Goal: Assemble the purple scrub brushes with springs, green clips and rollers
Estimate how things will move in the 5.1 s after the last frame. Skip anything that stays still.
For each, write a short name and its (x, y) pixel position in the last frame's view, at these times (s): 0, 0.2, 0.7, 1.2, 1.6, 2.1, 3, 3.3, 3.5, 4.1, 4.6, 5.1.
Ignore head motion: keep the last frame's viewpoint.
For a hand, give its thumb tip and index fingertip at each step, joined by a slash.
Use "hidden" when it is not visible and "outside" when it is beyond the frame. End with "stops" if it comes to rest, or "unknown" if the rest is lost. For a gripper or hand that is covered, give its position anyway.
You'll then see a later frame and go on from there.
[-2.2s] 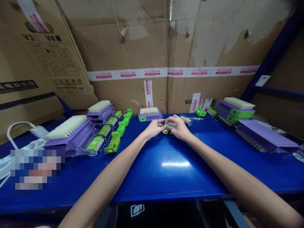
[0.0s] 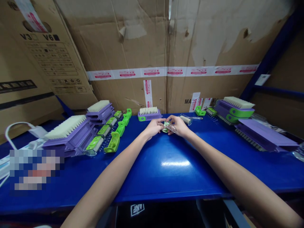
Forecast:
metal coil spring: (171, 128) (173, 128) (172, 123) (170, 117) (171, 119) (175, 123) (172, 115) (171, 116) (166, 115) stops
left hand: (165, 129)/(169, 120) (165, 129)/(168, 119) (164, 128)/(165, 119) (164, 127)/(165, 118) (167, 131)/(164, 117) (168, 132)/(165, 119) (171, 132)/(163, 126) stops
right hand: (161, 129)/(166, 123) (161, 126)/(167, 122) (163, 127)/(167, 123) (167, 126)/(165, 122) (165, 126)/(164, 118) (167, 125)/(167, 122) (170, 117)/(171, 113) (183, 112)/(182, 112) (191, 110)/(190, 113) (188, 113)/(187, 114) stops

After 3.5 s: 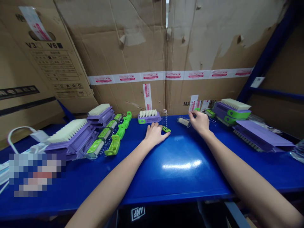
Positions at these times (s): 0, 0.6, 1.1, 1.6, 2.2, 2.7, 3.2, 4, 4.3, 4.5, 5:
left hand: (170, 133)/(164, 130) (170, 133)/(163, 128) (170, 133)/(163, 128) (170, 133)/(163, 129) (170, 133)/(163, 129) (170, 133)/(162, 129) (170, 133)/(163, 127) (166, 131)/(162, 120) (164, 129)/(160, 119) (162, 128)/(159, 119) (161, 127)/(160, 121)
right hand: (190, 113)/(189, 115) (187, 115)/(186, 116) (188, 115)/(186, 117) (187, 116)/(184, 117) (185, 115)/(183, 117) (184, 116)/(184, 114) (183, 117)/(184, 114) (182, 120)/(183, 116) (182, 121)/(182, 116) (182, 119)/(183, 116) (190, 114)/(190, 113)

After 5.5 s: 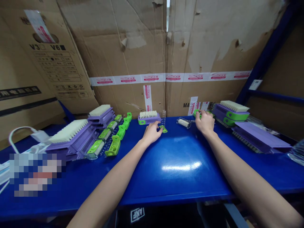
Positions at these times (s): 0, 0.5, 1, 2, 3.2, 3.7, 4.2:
metal coil spring: (164, 118) (168, 119) (168, 116) (167, 125) (172, 122) (170, 122) (166, 118)
green slotted clip plate: (163, 129) (165, 129) (166, 129) (175, 125) (187, 117) (180, 117) (172, 118)
purple scrub brush: (149, 117) (149, 117) (149, 117) (149, 117) (151, 124) (158, 120) (157, 119)
left hand: (162, 129)/(161, 123) (167, 132)/(165, 128) (164, 130)/(166, 126) (156, 127)/(156, 119) (162, 133)/(152, 120) (163, 127)/(156, 111) (163, 126)/(154, 112)
right hand: (198, 113)/(198, 112) (169, 128)/(167, 122) (167, 131)/(164, 122) (170, 123)/(168, 119) (182, 113)/(181, 112) (174, 116)/(174, 112) (168, 120)/(169, 109)

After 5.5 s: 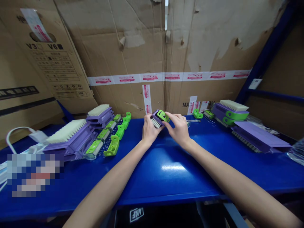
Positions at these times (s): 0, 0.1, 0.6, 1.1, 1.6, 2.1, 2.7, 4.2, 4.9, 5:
purple scrub brush: (157, 119) (157, 119) (157, 120) (158, 121) (158, 121) (158, 121) (151, 111) (159, 121) stops
left hand: (164, 125)/(153, 115) (163, 125)/(153, 114) (163, 125)/(155, 113) (164, 125)/(154, 113) (161, 124)/(152, 113) (161, 124)/(153, 112) (158, 123)/(164, 118) (163, 126)/(157, 114) (162, 125)/(155, 113) (162, 125)/(155, 112)
right hand: (164, 122)/(164, 112) (164, 122)/(164, 113) (165, 122)/(162, 117) (165, 123)/(161, 122) (163, 124)/(160, 121) (164, 125)/(162, 119) (163, 126)/(165, 112) (163, 122)/(163, 116) (163, 123)/(162, 118) (164, 123)/(162, 119)

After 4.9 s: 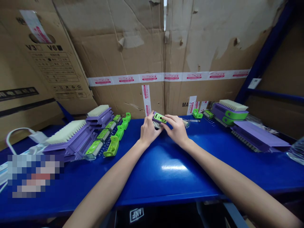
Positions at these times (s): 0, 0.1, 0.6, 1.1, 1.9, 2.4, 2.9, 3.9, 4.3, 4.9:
green slotted clip plate: (160, 118) (159, 118) (159, 118) (159, 118) (156, 117) (157, 119) (159, 119) (158, 119) (151, 117) (152, 116)
purple scrub brush: (158, 120) (158, 120) (158, 120) (157, 120) (156, 120) (157, 121) (158, 121) (157, 121) (152, 119) (151, 118)
cream roller in green holder: (183, 122) (183, 122) (183, 122) (183, 122) (183, 122) (183, 122) (183, 122) (174, 122) (180, 122) (193, 115)
clear plastic cover: (187, 125) (187, 125) (187, 125) (187, 125) (187, 125) (187, 125) (187, 125) (175, 125) (177, 122) (183, 124)
left hand: (161, 125)/(155, 113) (161, 125)/(154, 113) (161, 125)/(154, 112) (160, 125)/(153, 112) (160, 124)/(152, 111) (160, 125)/(154, 112) (160, 125)/(155, 113) (160, 125)/(155, 113) (157, 123)/(147, 111) (156, 122)/(147, 109)
right hand: (163, 123)/(161, 118) (163, 123)/(161, 120) (164, 123)/(161, 121) (163, 123)/(161, 119) (195, 116)/(196, 113) (194, 117)/(196, 114) (195, 117)/(197, 114) (174, 119)/(174, 116) (177, 115)/(177, 117) (185, 120)/(189, 114)

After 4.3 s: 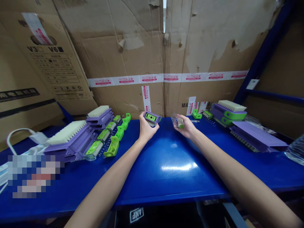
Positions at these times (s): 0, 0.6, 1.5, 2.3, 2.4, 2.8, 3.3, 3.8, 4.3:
cream roller in green holder: (180, 123) (192, 115) (170, 123) (168, 122) (168, 122) (168, 121) (168, 122) (167, 121) (166, 123)
clear plastic cover: (177, 123) (182, 124) (190, 126) stops
left hand: (157, 124)/(147, 112) (156, 123)/(147, 110) (160, 130)/(164, 119) (163, 130)/(165, 119) (164, 130)/(165, 118) (164, 130)/(165, 118) (163, 129)/(164, 116) (163, 129)/(163, 116) (163, 129)/(163, 119)
right hand: (177, 115)/(177, 117) (184, 121)/(188, 115) (169, 119)/(170, 113) (165, 126)/(167, 117) (165, 125)/(166, 117) (166, 125)/(166, 115) (167, 125)/(165, 115) (167, 126)/(164, 115) (168, 118)/(164, 119)

